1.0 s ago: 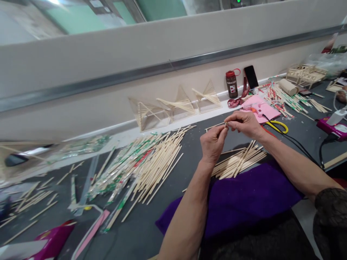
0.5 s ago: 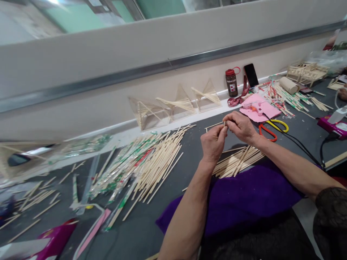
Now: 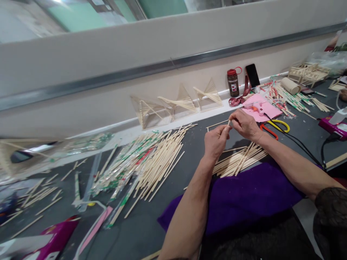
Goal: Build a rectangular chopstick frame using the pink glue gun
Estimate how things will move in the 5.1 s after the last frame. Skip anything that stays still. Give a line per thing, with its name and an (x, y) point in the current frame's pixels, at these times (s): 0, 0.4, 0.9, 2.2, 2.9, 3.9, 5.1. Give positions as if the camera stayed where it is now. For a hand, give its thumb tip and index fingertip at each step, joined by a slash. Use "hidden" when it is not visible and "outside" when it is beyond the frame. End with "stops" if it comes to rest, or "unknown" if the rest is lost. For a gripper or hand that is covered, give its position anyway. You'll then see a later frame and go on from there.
wooden chopstick: (226, 130) (226, 130) (227, 135) (224, 143) (225, 136) stops
right hand: (234, 119)/(230, 121) (230, 124)/(228, 126) (231, 127)/(229, 128) (231, 126)/(231, 127) (234, 122)/(233, 122) (235, 121)/(232, 121) unknown

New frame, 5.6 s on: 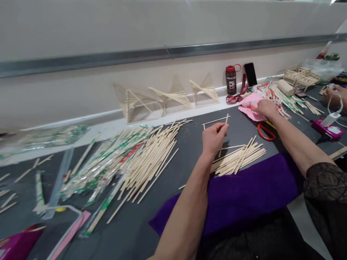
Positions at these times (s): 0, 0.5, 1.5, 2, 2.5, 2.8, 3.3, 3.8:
wooden chopstick: (223, 134) (225, 135) hidden hidden (239, 96) (237, 100) (204, 129) (198, 127)
pink glue gun: (253, 105) (256, 92) (258, 94) (268, 70) (289, 49) (302, 41) (232, 78) (227, 95)
pink paper sheet: (253, 110) (257, 109) (258, 111) (260, 108) (264, 109) stops
left hand: (227, 125)/(229, 128) (229, 126)/(231, 128) (257, 117)/(253, 120) (254, 116)/(253, 120) (242, 94)/(244, 98) (242, 100)/(241, 104) (219, 122)/(214, 127) (213, 120)/(210, 122)
right hand: (255, 110)/(259, 107) (262, 99)/(263, 101) (258, 102)/(258, 104) (266, 79)/(263, 83) (273, 67)/(273, 64) (280, 64)/(274, 67) (238, 93)/(233, 100) (232, 113)/(230, 107)

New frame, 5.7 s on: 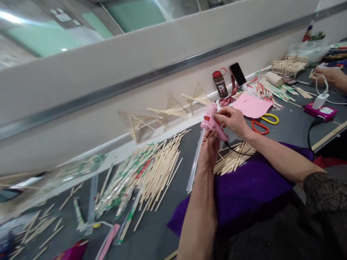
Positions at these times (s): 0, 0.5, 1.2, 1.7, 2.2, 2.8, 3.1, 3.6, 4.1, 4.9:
wooden chopstick: hidden hidden (203, 139) (205, 139) (208, 138) (204, 137) (204, 136) (204, 137) (203, 137) (208, 146)
pink glue gun: (212, 124) (212, 124) (210, 127) (212, 127) (213, 129) (211, 128) (212, 125) (211, 126) (209, 127) (214, 134)
left hand: (218, 129)/(219, 127) (220, 131)/(219, 138) (217, 129)/(214, 132) (217, 129)/(215, 132) (221, 131)/(220, 138) (217, 130)/(214, 134) (217, 130)/(213, 133) (217, 130)/(214, 133) (215, 130)/(216, 135) (218, 135)/(221, 144)
right hand: (211, 115)/(216, 118) (215, 118)/(216, 124) (217, 113)/(215, 118) (217, 114)/(214, 117) (218, 116)/(217, 119) (235, 102)/(230, 104) (233, 109)/(232, 116) (230, 119)/(226, 119) (238, 92)/(237, 90) (234, 85)/(233, 86)

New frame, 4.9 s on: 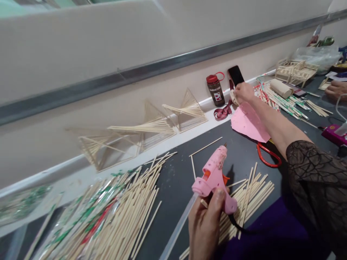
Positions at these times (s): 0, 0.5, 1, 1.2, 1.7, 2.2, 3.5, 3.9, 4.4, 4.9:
pink glue gun: (214, 179) (211, 180) (210, 179) (211, 178) (214, 184) (219, 181) (228, 183) (230, 183) (227, 184) (216, 182)
crumpled beige tissue: (234, 97) (239, 93) (252, 97) (247, 109) (229, 154) (241, 157) (252, 162) (262, 134) (250, 142) (242, 159)
left hand: (220, 188)/(223, 191) (220, 189)/(220, 193) (220, 188)/(219, 186) (222, 189)/(221, 188) (220, 193)/(224, 187) (224, 185)/(230, 190) (237, 188)/(238, 196) (238, 193)/(238, 199) (236, 193)/(237, 189) (213, 181)/(229, 177)
right hand: (235, 94)/(234, 95) (239, 81)/(239, 84) (250, 84)/(252, 90) (245, 96)/(247, 103) (223, 158)/(212, 152) (248, 153)/(229, 154) (240, 157)/(247, 160) (255, 122)/(261, 129) (251, 138)/(248, 136) (238, 171)/(232, 158)

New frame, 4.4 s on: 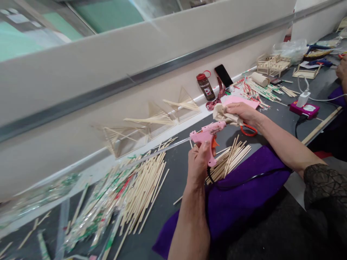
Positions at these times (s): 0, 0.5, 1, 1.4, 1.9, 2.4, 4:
pink glue gun: (206, 138) (198, 137) (201, 137) (202, 136) (183, 138) (191, 139) (209, 138)
crumpled beige tissue: (226, 115) (218, 126) (218, 128) (219, 127) (216, 134) (220, 119) (236, 98)
left hand: (210, 140)/(215, 144) (195, 134)/(209, 136) (197, 136)/(210, 137) (199, 136)/(212, 139) (184, 136)/(196, 142) (204, 140)/(204, 140) (219, 146)/(217, 151)
right hand: (225, 112)/(224, 111) (216, 133)/(212, 127) (215, 130)/(215, 125) (217, 128)/(217, 127) (215, 140)/(215, 136) (216, 121)/(217, 122) (227, 97)/(230, 104)

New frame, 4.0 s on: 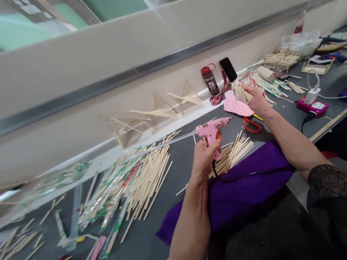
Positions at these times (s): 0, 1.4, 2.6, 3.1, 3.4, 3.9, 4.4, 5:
wooden chopstick: hidden hidden (197, 153) (203, 156) (210, 147) (210, 147) (210, 144) (211, 147)
pink glue gun: (211, 132) (215, 130) (216, 128) (224, 134) (224, 135) (221, 133) (223, 132) (223, 131)
crumpled beige tissue: (240, 92) (237, 99) (230, 113) (221, 120) (225, 120) (223, 119) (224, 116) (223, 116)
left hand: (222, 141)/(220, 146) (216, 140)/(213, 139) (212, 136)/(209, 133) (223, 141)/(216, 132) (225, 145)/(218, 136) (223, 143)/(217, 139) (224, 141)/(214, 132) (224, 141)/(214, 136)
right hand: (231, 91)/(235, 98) (229, 93)/(232, 105) (223, 108)/(228, 117) (218, 121)/(217, 125) (219, 120)/(224, 126) (220, 109)/(225, 121) (222, 114)/(226, 118) (220, 114)/(224, 121)

